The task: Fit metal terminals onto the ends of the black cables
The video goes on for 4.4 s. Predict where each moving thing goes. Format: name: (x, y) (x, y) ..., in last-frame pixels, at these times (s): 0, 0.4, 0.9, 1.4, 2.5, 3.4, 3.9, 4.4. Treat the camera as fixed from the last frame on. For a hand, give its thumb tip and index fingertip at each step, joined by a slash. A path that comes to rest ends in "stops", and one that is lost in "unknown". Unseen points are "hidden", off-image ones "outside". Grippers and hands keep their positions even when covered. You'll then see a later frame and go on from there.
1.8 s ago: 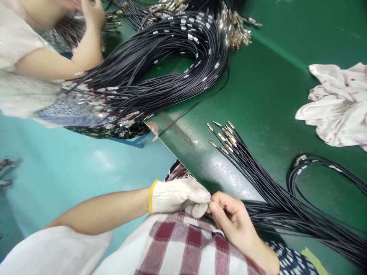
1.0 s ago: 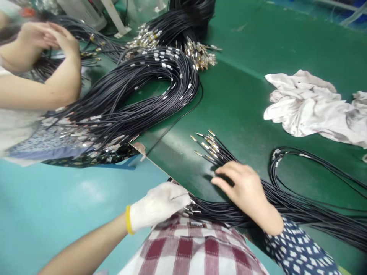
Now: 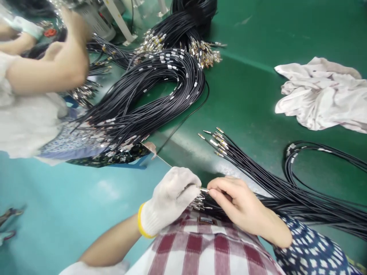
black cable with metal terminal: (208, 191) (206, 201) (206, 213) (207, 217) (208, 221) (208, 221) (207, 216) (222, 190)
left hand: (194, 182)/(196, 191) (196, 198)/(195, 207) (202, 208)/(196, 220) (202, 216)/(196, 228) (214, 161)/(240, 191) (216, 164)/(242, 182) (216, 161)/(241, 181) (212, 176)/(222, 180)
right hand: (210, 187)/(208, 195) (205, 200)/(209, 216) (205, 215)/(213, 232) (206, 221)/(215, 237) (206, 221)/(217, 239) (207, 221)/(220, 239) (207, 216)/(212, 235) (223, 194)/(214, 197)

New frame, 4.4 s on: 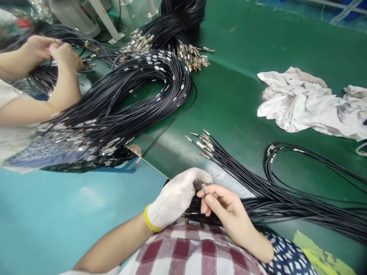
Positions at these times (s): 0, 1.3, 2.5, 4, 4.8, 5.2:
black cable with metal terminal: hidden (217, 165) (212, 179) (204, 181) (206, 185) (209, 201)
left hand: (196, 178)/(207, 181) (192, 167)/(191, 168) (195, 174)/(196, 183) (199, 177)/(198, 188) (206, 177)/(203, 191) (211, 195)/(201, 208)
right hand: (205, 195)/(198, 198) (222, 166)/(223, 169) (219, 179)/(218, 181) (203, 181)/(206, 195) (207, 183)/(208, 201) (208, 200)/(213, 221)

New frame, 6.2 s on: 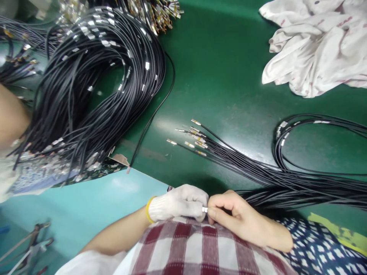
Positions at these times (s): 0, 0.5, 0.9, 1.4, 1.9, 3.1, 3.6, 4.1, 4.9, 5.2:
black cable with metal terminal: (208, 210) (207, 205) (210, 185) (210, 198) (213, 208) (210, 204) (199, 201) hidden hidden hidden
black cable with metal terminal: hidden hidden hidden hidden hidden hidden hidden (207, 158) (187, 211) (188, 215)
left hand: (210, 212)/(198, 219) (208, 203)/(201, 213) (207, 177)/(206, 199) (207, 192)/(202, 207) (206, 210)/(204, 217) (208, 201)/(202, 212) (193, 181)/(192, 189) (196, 187)/(196, 192) (176, 211)/(174, 223) (179, 218)/(176, 232)
right hand: (204, 213)/(212, 229) (206, 204)/(212, 224) (210, 190)/(215, 206) (210, 200)/(213, 213) (210, 209)/(223, 226) (211, 204)/(214, 217) (201, 214)/(200, 199) (221, 161)/(224, 163) (185, 212)/(190, 222) (186, 216)/(194, 230)

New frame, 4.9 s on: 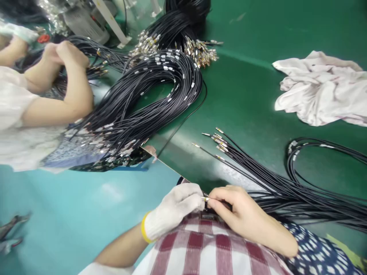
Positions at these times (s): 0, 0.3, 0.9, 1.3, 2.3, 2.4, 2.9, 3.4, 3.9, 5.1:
black cable with metal terminal: (209, 199) (209, 205) (210, 208) (211, 207) (213, 209) (212, 209) hidden hidden hidden hidden
black cable with metal terminal: (227, 162) (227, 162) (227, 162) (227, 162) (227, 162) (227, 162) (228, 164) (235, 179) (225, 196) (225, 202)
left hand: (199, 198)/(197, 208) (200, 206)/(197, 217) (203, 211)/(199, 223) (206, 209)/(203, 221) (211, 206)/(203, 221) (212, 206)/(204, 220) (206, 187)/(208, 188) (208, 180)/(212, 180) (215, 194)/(215, 205) (219, 199)/(218, 209)
right hand: (208, 199)/(210, 211) (207, 204)/(213, 221) (208, 210)/(219, 227) (209, 209)/(216, 226) (211, 213)/(216, 229) (211, 212)/(215, 227) (229, 170)/(231, 168) (241, 181)/(240, 183) (223, 196)/(224, 209) (224, 203)/(225, 218)

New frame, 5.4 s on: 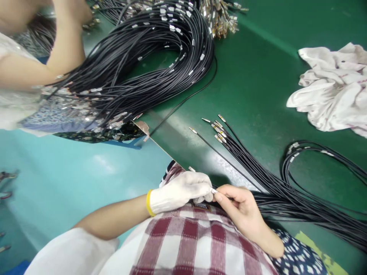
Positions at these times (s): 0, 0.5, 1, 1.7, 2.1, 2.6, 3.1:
black cable with metal terminal: (216, 192) (212, 195) (213, 189) (232, 184) (229, 185) (228, 179) (229, 178)
left hand: (211, 188)/(208, 198) (213, 193)/(206, 205) (216, 187)/(208, 198) (226, 175)/(220, 186) (232, 175)/(219, 186) (229, 176)/(216, 185) (229, 176)/(214, 184)
right hand: (214, 194)/(211, 207) (213, 196)/(214, 210) (215, 190)/(214, 204) (226, 184)/(219, 195) (225, 185)/(219, 197) (224, 183)/(221, 197) (225, 181)/(221, 196)

